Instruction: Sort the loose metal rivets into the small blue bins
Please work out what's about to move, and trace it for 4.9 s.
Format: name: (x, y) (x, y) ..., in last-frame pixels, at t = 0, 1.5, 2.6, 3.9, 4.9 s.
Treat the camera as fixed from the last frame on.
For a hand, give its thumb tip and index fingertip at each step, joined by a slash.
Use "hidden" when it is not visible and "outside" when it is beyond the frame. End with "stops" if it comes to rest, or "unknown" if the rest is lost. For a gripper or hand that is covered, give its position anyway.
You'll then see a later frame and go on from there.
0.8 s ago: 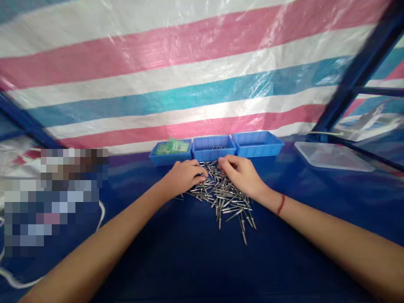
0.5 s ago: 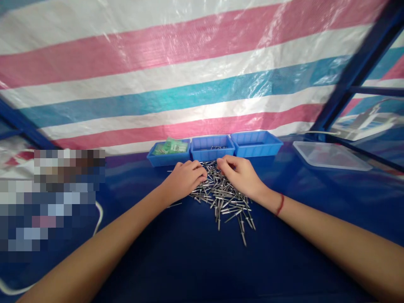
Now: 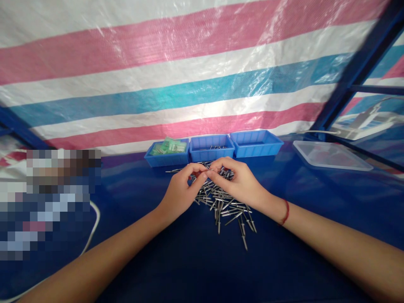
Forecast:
silver metal rivet: (208, 169) (210, 161) hidden hidden hidden
left hand: (205, 174)/(207, 173) (202, 159)/(202, 162) (203, 179)/(203, 180) (204, 171)/(206, 171) (209, 175)/(212, 178)
right hand: (210, 172)/(211, 175) (219, 157)/(214, 165) (218, 166)/(214, 172) (208, 174)/(209, 175) (210, 173)/(204, 172)

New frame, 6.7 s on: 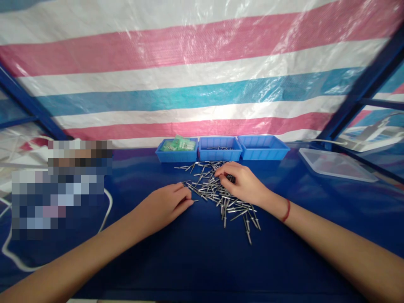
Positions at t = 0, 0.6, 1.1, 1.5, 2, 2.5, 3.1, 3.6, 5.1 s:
left hand: (191, 202)/(188, 207) (205, 176)/(206, 177) (205, 175)/(204, 176) (208, 169)/(209, 171) (211, 175)/(215, 171) (214, 176)/(213, 176) (212, 175)/(214, 172) (212, 162)/(213, 163) (206, 182)/(209, 184)
right hand: (222, 177)/(215, 179) (219, 177)/(212, 177) (219, 176)/(212, 178) (219, 176)/(213, 174) (218, 169)/(216, 171) (215, 174)/(215, 175) (218, 172)/(214, 173) (224, 162)/(220, 160) (220, 185)/(217, 187)

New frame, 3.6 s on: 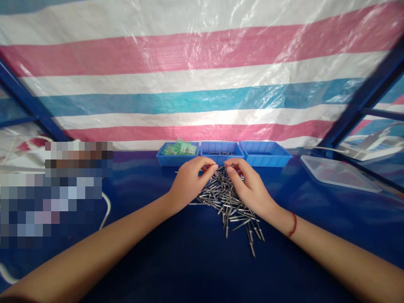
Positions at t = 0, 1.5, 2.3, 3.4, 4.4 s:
left hand: (215, 167)/(216, 168) (208, 188)/(211, 189) (215, 195)/(214, 194) (217, 196)/(216, 192) (217, 177)/(216, 178)
right hand: (228, 168)/(223, 165) (222, 190)/(219, 193) (220, 184)/(218, 192) (221, 183)/(219, 191) (219, 181)/(218, 182)

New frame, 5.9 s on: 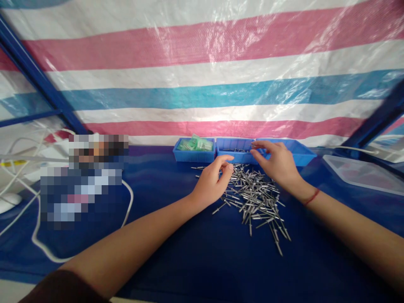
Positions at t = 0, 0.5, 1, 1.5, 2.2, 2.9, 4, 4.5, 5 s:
left hand: (231, 167)/(234, 160) (225, 169)/(230, 172) (225, 177)/(223, 181) (237, 169)/(238, 172) (247, 178)/(247, 177) (242, 176)/(241, 176) (223, 181)/(227, 187) (230, 189)/(228, 191) (238, 171)/(238, 174)
right hand: (253, 151)/(252, 145) (248, 168)/(244, 162) (248, 172)/(244, 169) (245, 176)/(242, 175) (248, 178)/(246, 175) (247, 176)/(243, 175) (250, 166)/(245, 163) (251, 167)/(245, 165) (242, 171)/(240, 169)

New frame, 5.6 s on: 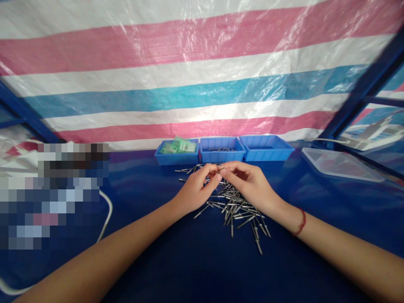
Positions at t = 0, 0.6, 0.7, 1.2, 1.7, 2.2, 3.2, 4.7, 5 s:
left hand: (220, 176)/(221, 175) (220, 177)/(220, 177) (218, 175)/(219, 175) (217, 173)/(215, 176) (217, 172)/(217, 166) (214, 172)/(218, 168) (209, 181)/(218, 185) (219, 178)/(219, 179) (220, 179)/(222, 175)
right hand: (221, 172)/(218, 171) (222, 173)/(219, 172) (222, 172)/(220, 172) (221, 175)/(218, 181) (227, 166)/(224, 174) (241, 151)/(238, 150) (228, 172)/(221, 172) (221, 177)/(220, 179) (221, 175)/(218, 176)

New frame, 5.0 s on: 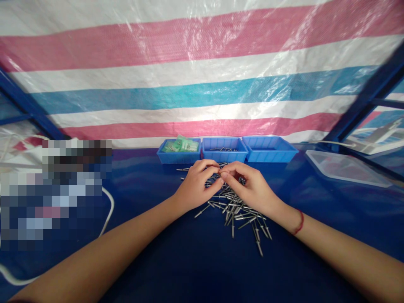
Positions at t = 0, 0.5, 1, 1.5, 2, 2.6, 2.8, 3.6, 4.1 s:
silver metal rivet: (221, 171) (220, 172) (222, 170) (238, 138) hidden hidden hidden hidden hidden
silver metal rivet: hidden hidden hidden hidden hidden (221, 182) (223, 174) stops
left hand: (222, 179)/(224, 175) (222, 179)/(222, 178) (219, 172)/(219, 173) (214, 172)/(217, 165) (218, 183)/(228, 184) (221, 184)/(220, 184) (220, 177)/(219, 177) (224, 181)/(223, 183) (222, 177)/(222, 179)
right hand: (223, 175)/(220, 176) (222, 175)/(221, 175) (224, 173)/(219, 171) (239, 139)/(236, 141) (240, 161)/(236, 158) (232, 172)/(228, 169) (231, 175)/(226, 173) (224, 178)/(223, 175) (227, 176)/(220, 173)

